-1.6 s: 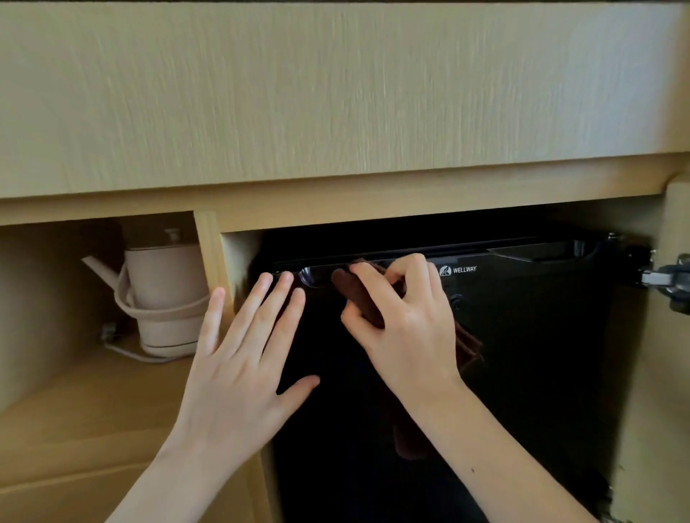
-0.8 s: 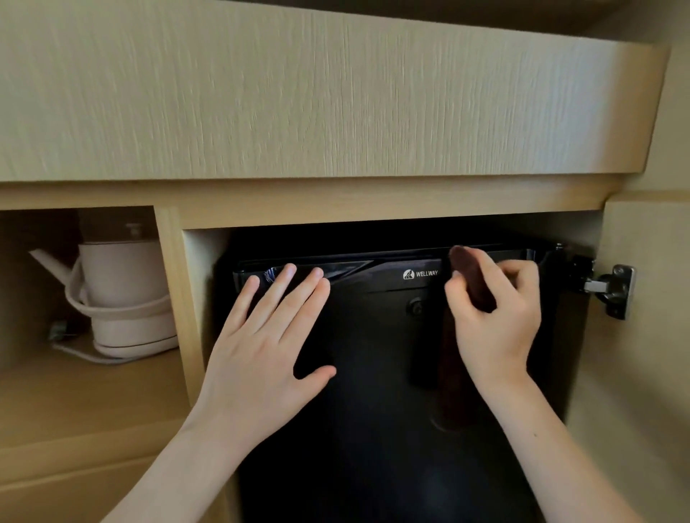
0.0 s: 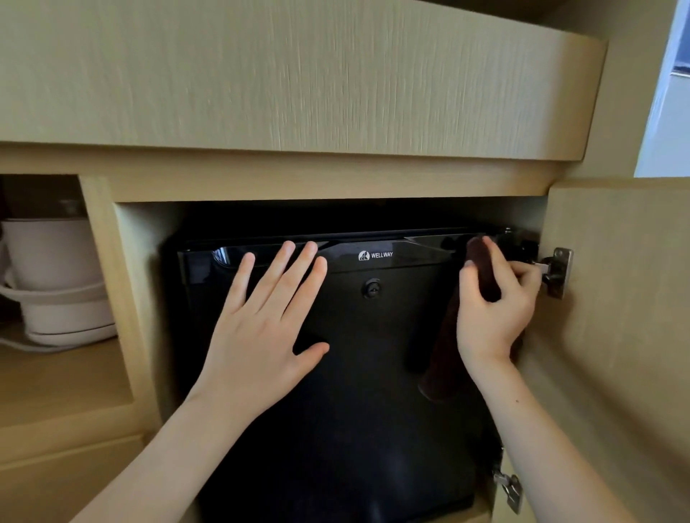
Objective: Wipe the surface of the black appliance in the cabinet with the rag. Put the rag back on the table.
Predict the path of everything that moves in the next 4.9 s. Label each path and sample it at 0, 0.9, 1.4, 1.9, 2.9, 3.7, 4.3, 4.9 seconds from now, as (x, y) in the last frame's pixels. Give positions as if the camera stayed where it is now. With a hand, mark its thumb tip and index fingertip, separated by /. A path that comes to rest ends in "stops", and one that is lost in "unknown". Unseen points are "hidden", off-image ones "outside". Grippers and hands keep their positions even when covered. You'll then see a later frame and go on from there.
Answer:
dark brown rag: (461, 313) (461, 380) (456, 382) (456, 357) (386, 453) outside hidden hidden
left hand: (314, 340)/(312, 257) (306, 346)/(299, 272) (300, 360)/(294, 294) (301, 359)/(297, 293) (288, 421)/(303, 361) outside unknown
right hand: (467, 264)/(481, 240) (476, 333)/(499, 313) (461, 338)/(483, 318) (462, 312)/(481, 299) (336, 453)/(334, 428) outside unknown

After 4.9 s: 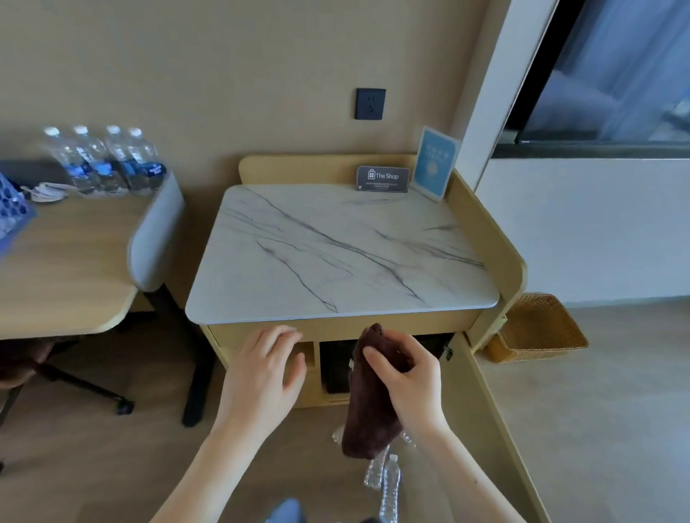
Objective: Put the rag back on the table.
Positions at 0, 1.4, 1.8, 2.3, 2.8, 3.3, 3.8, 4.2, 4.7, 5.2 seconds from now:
dark brown rag: (373, 393) (78, 491) (5, 480) outside outside (17, 310) (39, 321) (47, 325) stops
left hand: (299, 357)/(298, 343) outside outside outside outside outside outside outside outside outside
right hand: (367, 352)/(373, 336) outside outside outside outside outside (10, 276)/(32, 277) (1, 303)/(14, 302) (4, 303)/(31, 298) outside/(17, 287)

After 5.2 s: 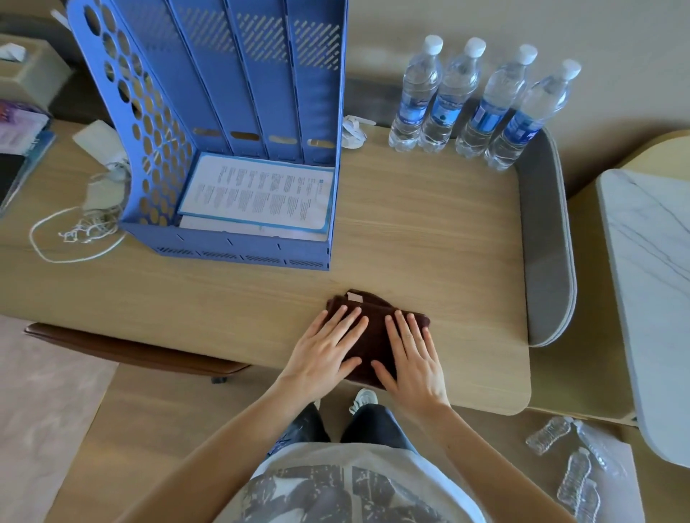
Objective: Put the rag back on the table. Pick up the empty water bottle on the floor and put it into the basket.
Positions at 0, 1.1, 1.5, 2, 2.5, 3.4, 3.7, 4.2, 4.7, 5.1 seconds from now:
dark brown rag: (372, 339) (257, 308) (240, 297) (240, 297) hidden hidden hidden hidden hidden hidden
left hand: (358, 358)/(360, 318) (226, 323)/(223, 286) (315, 293)/(317, 270) (478, 386)/(481, 354) outside outside outside outside outside outside
right hand: (376, 358)/(393, 318) (244, 314)/(251, 279) (348, 305)/(359, 288) (537, 459)/(559, 440) outside outside outside outside outside outside

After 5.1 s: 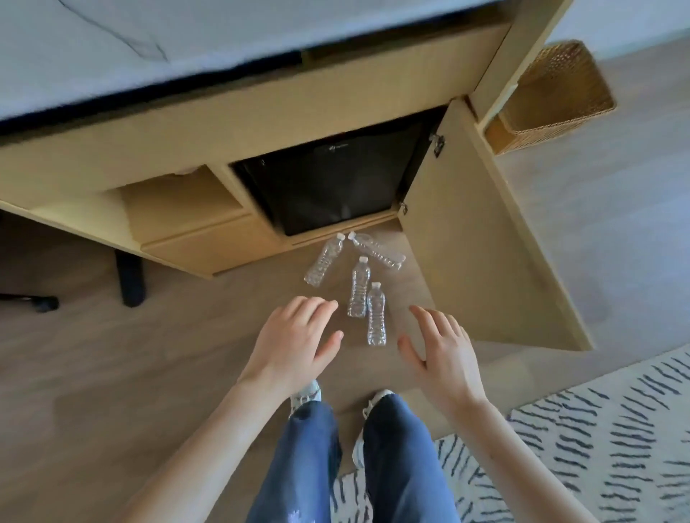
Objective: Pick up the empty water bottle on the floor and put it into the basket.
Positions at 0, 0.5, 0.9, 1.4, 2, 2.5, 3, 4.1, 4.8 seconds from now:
empty clear plastic bottle: (359, 287) (359, 287) (359, 287) (360, 291) (338, 282) (287, 293) (89, 331) hidden hidden
empty clear plastic bottle: (376, 314) (376, 314) (376, 314) (378, 313) (388, 294) (461, 296) (632, 458) hidden hidden
left hand: (337, 331)/(329, 310) (344, 302)/(342, 287) (355, 299)/(349, 283) (364, 302)/(352, 303) (344, 298)/(330, 299) (299, 375)/(259, 366) unknown
right hand: (404, 335)/(413, 312) (375, 308)/(383, 302) (372, 317)/(383, 305) (372, 319)/(384, 318) (377, 310)/(394, 303) (419, 353)/(477, 348) outside/(609, 507) unknown

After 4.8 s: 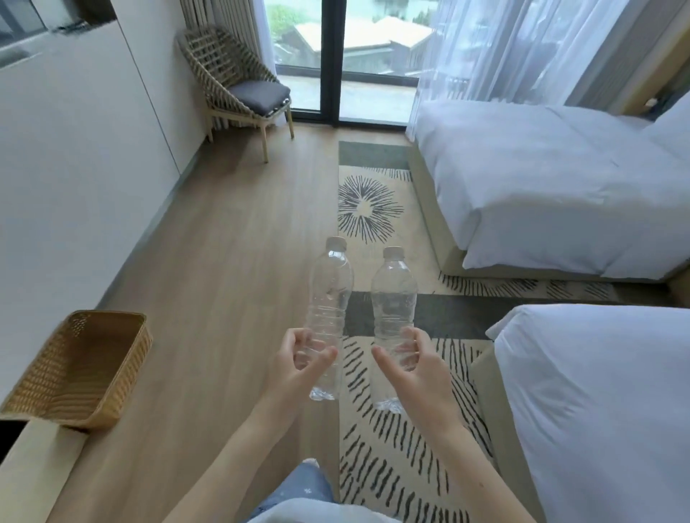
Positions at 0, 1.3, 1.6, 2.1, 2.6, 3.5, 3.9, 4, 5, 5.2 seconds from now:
empty clear plastic bottle: (326, 319) (128, 172) (12, 186) outside outside (99, 393) (103, 396) (102, 396) (72, 375) (72, 375)
empty clear plastic bottle: (392, 329) (159, 159) (62, 156) outside outside (89, 387) (94, 389) (94, 390) (62, 373) (62, 373)
left hand: (336, 352)/(317, 337) (146, 164)/(125, 182) (40, 178)/(7, 192) outside outside (97, 376)/(108, 389) (101, 380)/(112, 392) (101, 380)/(112, 393) outside outside
right hand: (373, 348)/(398, 327) (163, 162)/(167, 163) (69, 160)/(75, 159) outside outside (96, 375)/(85, 385) (103, 379)/(88, 386) (102, 380)/(86, 387) outside outside

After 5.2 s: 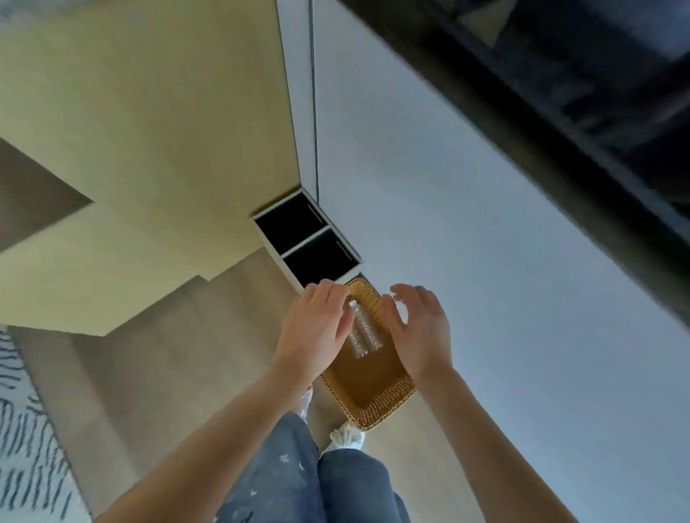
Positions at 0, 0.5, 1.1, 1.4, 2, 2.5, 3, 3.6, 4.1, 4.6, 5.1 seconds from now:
left hand: (351, 310)/(343, 298) (397, 345)/(373, 291) (276, 436)/(264, 369) outside outside outside outside outside outside outside outside
right hand: (389, 298)/(392, 297) (488, 333)/(503, 301) (385, 377)/(398, 330) (110, 450)/(152, 365) outside outside outside outside outside outside outside

